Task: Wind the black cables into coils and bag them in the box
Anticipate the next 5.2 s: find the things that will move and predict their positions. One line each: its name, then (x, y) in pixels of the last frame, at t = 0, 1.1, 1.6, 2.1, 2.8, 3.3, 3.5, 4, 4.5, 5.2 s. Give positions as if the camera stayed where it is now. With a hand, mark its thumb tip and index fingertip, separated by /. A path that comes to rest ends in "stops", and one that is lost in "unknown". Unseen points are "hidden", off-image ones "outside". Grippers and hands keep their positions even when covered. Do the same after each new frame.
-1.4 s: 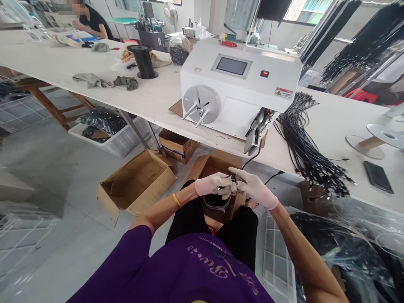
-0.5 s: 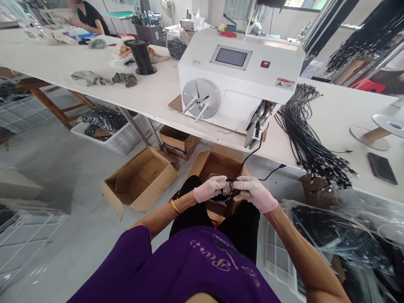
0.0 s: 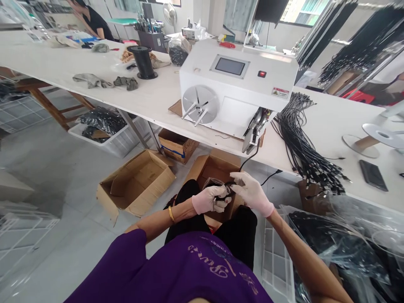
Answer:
black cable: (226, 193) (260, 132) (259, 130) (260, 130) (240, 184) (224, 218) (223, 221) (221, 196) hidden hidden
black cable: hidden hidden hidden hidden hidden hidden hidden (289, 144) (264, 166) (220, 207)
left hand: (227, 190)/(221, 197) (254, 133)/(257, 132) (253, 133)/(253, 133) (254, 131)/(257, 132) (246, 188)/(244, 190) (232, 210)/(231, 213) (228, 212)/(227, 217) (227, 191)/(225, 196) (261, 194)/(257, 196) (208, 203)/(214, 206)
right hand: (235, 186)/(230, 182) (264, 133)/(261, 135) (263, 131)/(260, 131) (264, 129)/(262, 131) (246, 182)/(246, 172) (224, 223)/(225, 209) (223, 222)/(223, 212) (291, 169)/(293, 169) (247, 198)/(245, 201) (213, 196)/(212, 197)

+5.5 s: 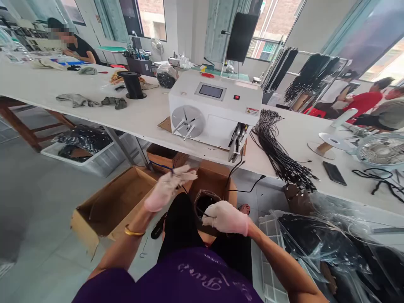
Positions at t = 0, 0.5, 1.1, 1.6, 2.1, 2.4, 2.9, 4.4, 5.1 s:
black cable: (193, 202) (210, 198) (215, 189) (226, 187) (228, 176) (231, 176) (238, 159) (236, 150) (215, 212)
left hand: (183, 185)/(193, 178) (202, 197)/(213, 200) (220, 190)/(218, 199) (224, 181)/(221, 187) (232, 176)/(229, 181) (234, 175)/(232, 181) (232, 160)/(236, 157) (232, 153)/(235, 147) (224, 205)/(220, 208)
right hand: (205, 211)/(209, 216) (213, 195)/(211, 197) (218, 186)/(215, 185) (224, 184)/(227, 190) (229, 176)/(229, 179) (237, 177)/(232, 171) (240, 160)/(238, 161) (243, 147)/(243, 146) (231, 197)/(227, 193)

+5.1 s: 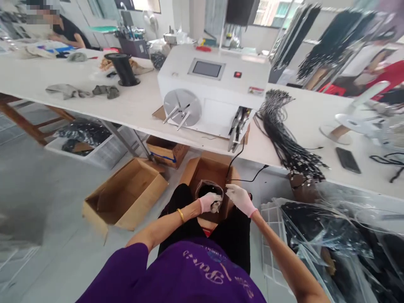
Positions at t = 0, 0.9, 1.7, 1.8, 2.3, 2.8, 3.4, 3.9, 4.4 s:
black cable: hidden (288, 127) (216, 186) (209, 190) (219, 202) (203, 181) (216, 181) (231, 172) (233, 157)
left hand: (225, 197)/(220, 199) (240, 180)/(239, 183) (201, 159)/(209, 154) (200, 170)/(207, 161) (212, 204)/(224, 200) unknown
right hand: (231, 189)/(227, 185) (294, 141)/(295, 144) (222, 188)/(220, 193) (218, 193)/(215, 196) (216, 197)/(216, 202) (218, 191)/(213, 193) (224, 188)/(216, 174) (232, 174)/(234, 176) (237, 159)/(234, 152)

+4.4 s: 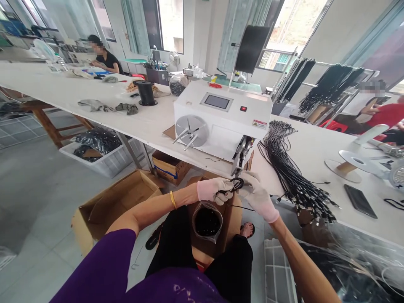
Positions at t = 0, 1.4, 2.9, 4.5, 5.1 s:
black cable: (235, 184) (245, 153) (208, 235) hidden hidden
black cable: hidden hidden hidden (258, 176) (208, 216)
left hand: (238, 186)/(235, 190) (239, 154)/(241, 154) (218, 226)/(217, 228) unknown
right hand: (239, 186)/(235, 179) (247, 155)/(246, 153) (227, 227)/(224, 223) (255, 181)/(256, 181) (213, 221)/(211, 225)

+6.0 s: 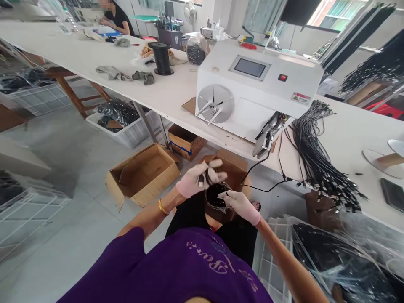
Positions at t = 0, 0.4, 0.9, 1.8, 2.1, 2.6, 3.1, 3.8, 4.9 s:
black cable: (211, 179) (234, 179) (253, 177) (265, 160) (272, 143) (273, 133) (271, 132) (248, 173) hidden
left hand: (211, 168)/(221, 166) (240, 185)/(234, 191) (254, 175)/(247, 178) (264, 164)/(265, 159) (271, 142)/(268, 141) (261, 134)/(265, 136) (266, 131)/(268, 132) (249, 179)/(248, 178) unknown
right hand: (225, 191)/(221, 194) (238, 181)/(235, 176) (261, 177)/(259, 179) (271, 166)/(264, 165) (277, 145)/(274, 145) (277, 134)/(275, 134) (276, 132)/(276, 134) (254, 170)/(250, 167) (281, 178)/(287, 176)

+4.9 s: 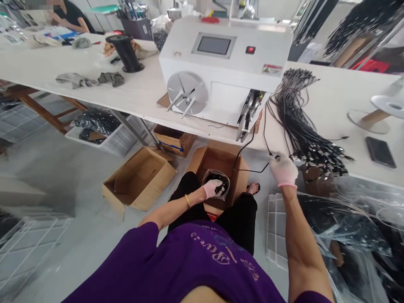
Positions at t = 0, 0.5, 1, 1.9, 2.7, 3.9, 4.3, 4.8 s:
black cable: (265, 135) (250, 165) (238, 185) (203, 180) (209, 172) (243, 148) (249, 135) (252, 115)
right hand: (267, 159)/(273, 156) (251, 177)/(250, 174) (241, 183)/(234, 182) (222, 187)/(221, 194) (227, 183)/(224, 184) (244, 145)/(242, 145) (252, 136)/(246, 136) (257, 118)/(253, 117)

